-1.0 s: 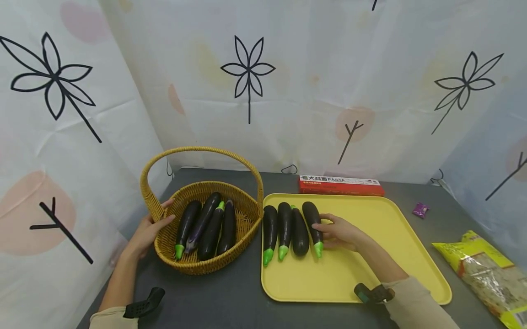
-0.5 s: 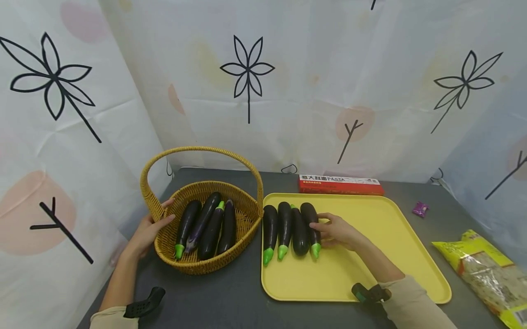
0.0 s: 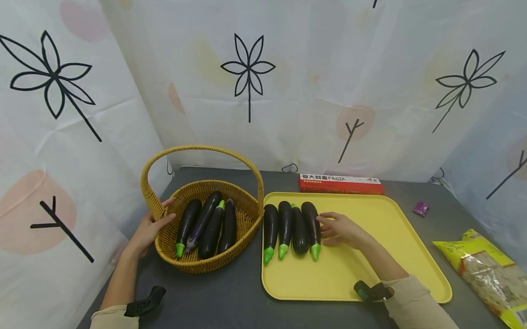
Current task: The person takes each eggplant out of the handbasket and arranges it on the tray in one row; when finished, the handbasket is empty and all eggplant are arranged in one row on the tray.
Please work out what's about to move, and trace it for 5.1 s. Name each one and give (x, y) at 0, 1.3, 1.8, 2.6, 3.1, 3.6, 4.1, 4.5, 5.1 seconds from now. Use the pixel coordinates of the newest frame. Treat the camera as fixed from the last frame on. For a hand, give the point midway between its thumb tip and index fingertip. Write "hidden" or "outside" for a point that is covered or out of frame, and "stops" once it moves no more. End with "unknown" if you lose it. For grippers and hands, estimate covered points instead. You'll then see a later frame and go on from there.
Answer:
dark eggplant with purple stem: (229, 228) (229, 228) (229, 228) (229, 228) (224, 229) (222, 226) (224, 217) (218, 216) (240, 226)
right hand: (318, 219) (261, 205) (222, 201) (226, 198) (217, 216) (218, 215) (220, 201) (213, 196) (234, 205)

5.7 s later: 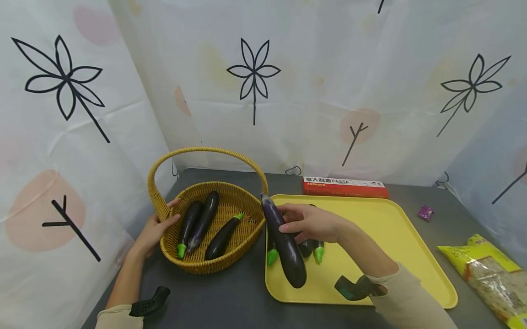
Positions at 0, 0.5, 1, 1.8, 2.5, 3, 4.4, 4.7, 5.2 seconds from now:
dark eggplant with purple stem: (283, 242) (318, 238) (338, 230) (331, 231) stops
right hand: (274, 221) (313, 219) (334, 217) (328, 217) (330, 218) (330, 219) (331, 219) (335, 215) (344, 197)

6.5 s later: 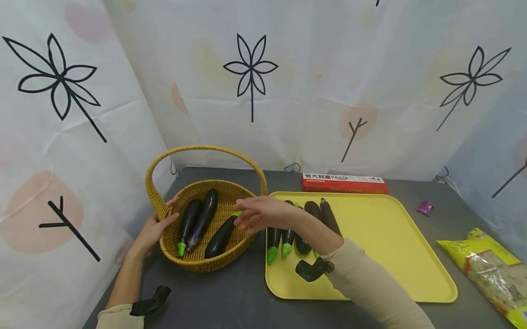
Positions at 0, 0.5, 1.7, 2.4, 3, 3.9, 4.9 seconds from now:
plump eggplant with green stem: (222, 236) (221, 236) (213, 234) (211, 236) (213, 220) (273, 231) (351, 220)
right hand: (235, 208) (221, 208) (212, 221) (204, 233) (212, 209) (268, 220) (351, 213)

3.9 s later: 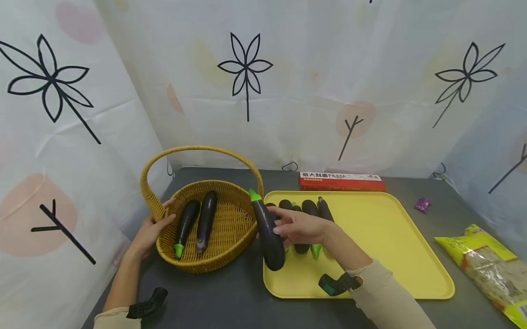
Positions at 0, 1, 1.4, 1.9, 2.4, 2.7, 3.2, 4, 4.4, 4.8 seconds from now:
plump eggplant with green stem: (268, 231) (347, 219) (344, 223) (344, 225) (344, 226) stops
right hand: (265, 219) (348, 212) (343, 216) (339, 218) (341, 220) (341, 220) (345, 217) (354, 201) (330, 202) (296, 206)

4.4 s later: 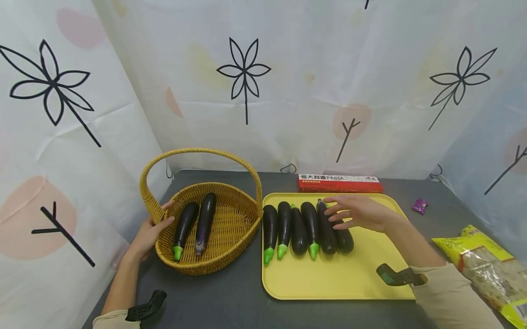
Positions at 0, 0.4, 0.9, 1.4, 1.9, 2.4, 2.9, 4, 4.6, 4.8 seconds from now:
right hand: (328, 203) (294, 207) (251, 216) (224, 216) (217, 208) (213, 213) (203, 217) (201, 216) (194, 220) (197, 218)

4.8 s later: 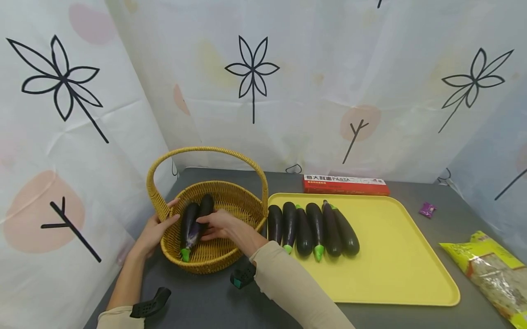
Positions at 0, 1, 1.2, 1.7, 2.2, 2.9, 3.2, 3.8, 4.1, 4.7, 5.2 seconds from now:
dark eggplant with purple stem: (201, 222) (217, 211) (222, 214) (247, 226) (279, 240) (335, 233) (353, 227) (367, 229) (361, 229) stops
right hand: (202, 216) (218, 204) (223, 206) (248, 216) (279, 230) (339, 227) (358, 221) (370, 224) (364, 224) stops

